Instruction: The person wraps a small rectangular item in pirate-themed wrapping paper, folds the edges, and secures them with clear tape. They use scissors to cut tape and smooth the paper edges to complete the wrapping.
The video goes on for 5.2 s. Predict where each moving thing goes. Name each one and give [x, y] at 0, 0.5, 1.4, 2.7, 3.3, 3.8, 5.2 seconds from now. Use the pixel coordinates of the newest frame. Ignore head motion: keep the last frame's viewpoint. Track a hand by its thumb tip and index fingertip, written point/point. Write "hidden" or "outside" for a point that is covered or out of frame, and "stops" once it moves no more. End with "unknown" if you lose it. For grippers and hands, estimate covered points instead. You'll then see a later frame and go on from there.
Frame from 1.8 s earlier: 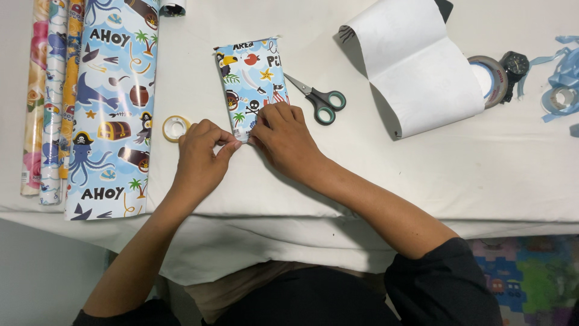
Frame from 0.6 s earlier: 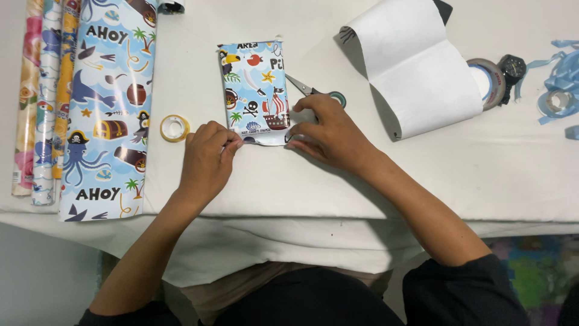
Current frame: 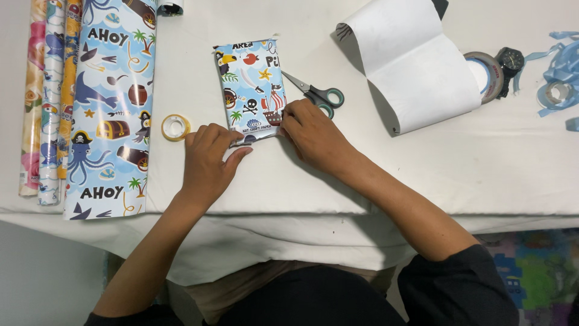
left hand: [248, 152]/[240, 138] [247, 143]/[240, 140] [256, 143]/[265, 135] [249, 155]/[245, 141] [242, 144]/[239, 142] [243, 142]/[238, 143] [234, 142]/[214, 128]
right hand: [281, 134]/[286, 126] [281, 143]/[284, 132] [283, 143]/[287, 132] [288, 132]/[294, 124] [278, 142]/[270, 113] [252, 141]/[250, 106] [253, 139]/[252, 106]

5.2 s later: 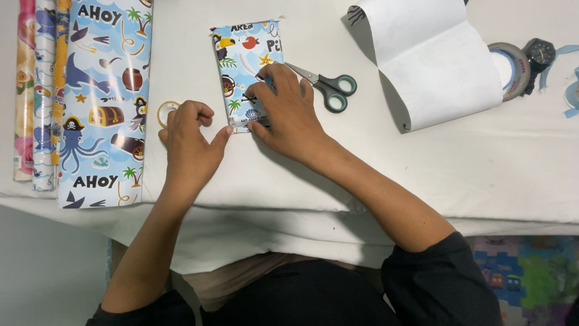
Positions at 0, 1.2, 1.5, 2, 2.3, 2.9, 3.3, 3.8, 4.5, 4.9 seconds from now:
small package in pirate wrapping paper: [251, 76] [253, 75] [249, 75] [248, 73] [247, 74] [250, 74] [242, 76] [244, 85] [240, 98] [239, 98]
left hand: [232, 132]/[211, 117] [223, 133]/[232, 120] [246, 132]/[235, 122] [251, 125]/[220, 95] [250, 126]/[217, 97] [243, 128]/[218, 107] [231, 125]/[210, 113] [232, 150]/[214, 128] [227, 142]/[213, 138] [229, 140]/[222, 138]
right hand: [252, 130]/[252, 94] [273, 133]/[279, 122] [270, 126]/[277, 116] [271, 120]/[268, 101] [280, 126]/[275, 105] [285, 124]/[277, 109] [278, 133]/[275, 126] [270, 126]/[269, 121] [265, 128]/[265, 126] [263, 130]/[263, 127]

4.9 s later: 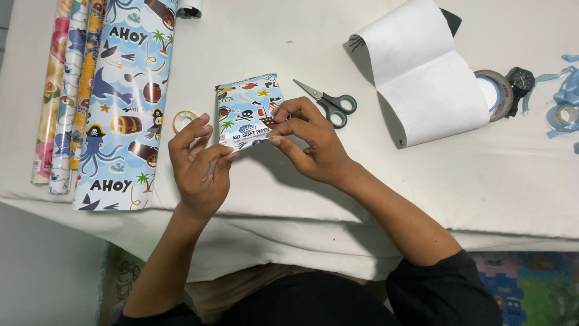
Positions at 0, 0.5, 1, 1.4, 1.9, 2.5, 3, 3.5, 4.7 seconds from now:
left hand: [238, 150]/[231, 148] [234, 150]/[233, 147] [235, 151]/[224, 145] [239, 159]/[236, 137] [242, 156]/[242, 143] [229, 149]/[229, 138] [227, 151]/[228, 142] [248, 154]/[247, 134] [235, 169]/[241, 154]
right hand: [271, 142]/[271, 139] [246, 162]/[255, 146] [248, 153]/[251, 143] [252, 153]/[255, 145] [252, 155]/[258, 141] [267, 161]/[268, 118] [269, 150]/[263, 122] [269, 146]/[264, 125] [275, 157]/[262, 141]

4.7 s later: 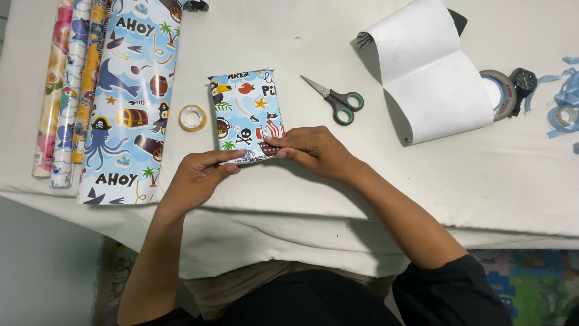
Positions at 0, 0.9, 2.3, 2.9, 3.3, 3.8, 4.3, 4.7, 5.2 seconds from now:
small package in pirate wrapping paper: [247, 116] [255, 126] [254, 123] [253, 124] [253, 126] [251, 127] [252, 126] [252, 123] [257, 118]
small yellow roll of clear tape: [192, 118] [192, 118] [192, 118] [192, 118] [192, 118] [192, 118] [192, 118] [192, 118] [220, 124]
left hand: [237, 168]/[243, 153] [250, 177]/[239, 138] [256, 169]/[253, 149] [256, 169]/[255, 157] [255, 171]/[256, 128] [255, 171]/[256, 129] [258, 169]/[261, 148] [214, 129]/[209, 108] [215, 149]/[215, 139]
right hand: [278, 156]/[265, 140] [286, 166]/[279, 154] [271, 164]/[265, 155] [269, 163]/[266, 156] [269, 166]/[266, 158] [266, 167]/[263, 158] [266, 166]/[265, 155] [266, 165]/[264, 154] [267, 159]/[265, 149]

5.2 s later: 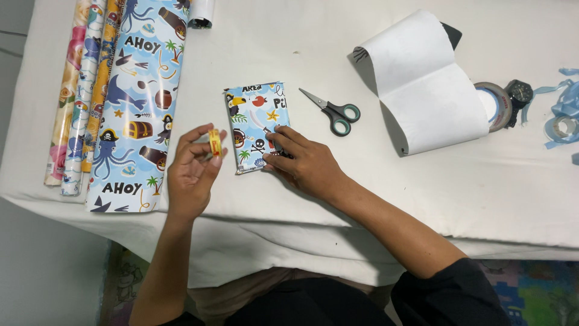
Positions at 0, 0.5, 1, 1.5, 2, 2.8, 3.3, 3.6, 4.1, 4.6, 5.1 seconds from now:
small yellow roll of clear tape: [215, 143] [256, 168] [258, 178] [256, 178] [260, 178] [252, 177] [256, 179] [269, 178] [261, 185] [257, 171] [253, 171]
left hand: [218, 158]/[218, 149] [256, 180]/[258, 177] [251, 187]/[263, 183] [247, 189]/[256, 196] [257, 185]/[262, 195] [245, 189]/[263, 184] [256, 180]/[257, 196] [257, 182]/[275, 184] [248, 176]/[270, 183] [245, 175]/[269, 169] [251, 187]/[267, 167]

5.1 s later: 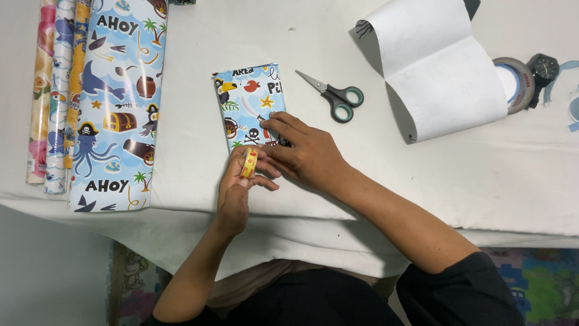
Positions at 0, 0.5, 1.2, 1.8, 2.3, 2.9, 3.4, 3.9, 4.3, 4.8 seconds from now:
small yellow roll of clear tape: [249, 163] [258, 161] [257, 159] [254, 162] [255, 163] [255, 150] [261, 156] [263, 152] [266, 148] [274, 139]
left hand: [248, 180]/[265, 157] [247, 175]/[267, 169] [248, 174]/[268, 166] [238, 164]/[259, 167] [242, 174]/[256, 176] [255, 164]/[261, 152] [264, 169]/[248, 149] [267, 166]/[252, 136] [266, 152]/[269, 129] [257, 126]/[272, 121]
right hand: [268, 158]/[263, 148] [270, 160]/[266, 147] [271, 161]/[267, 149] [270, 160]/[264, 147] [269, 162]/[266, 149] [273, 165]/[264, 146] [268, 171]/[255, 137] [275, 164]/[257, 139] [279, 162]/[267, 112] [286, 153]/[275, 107]

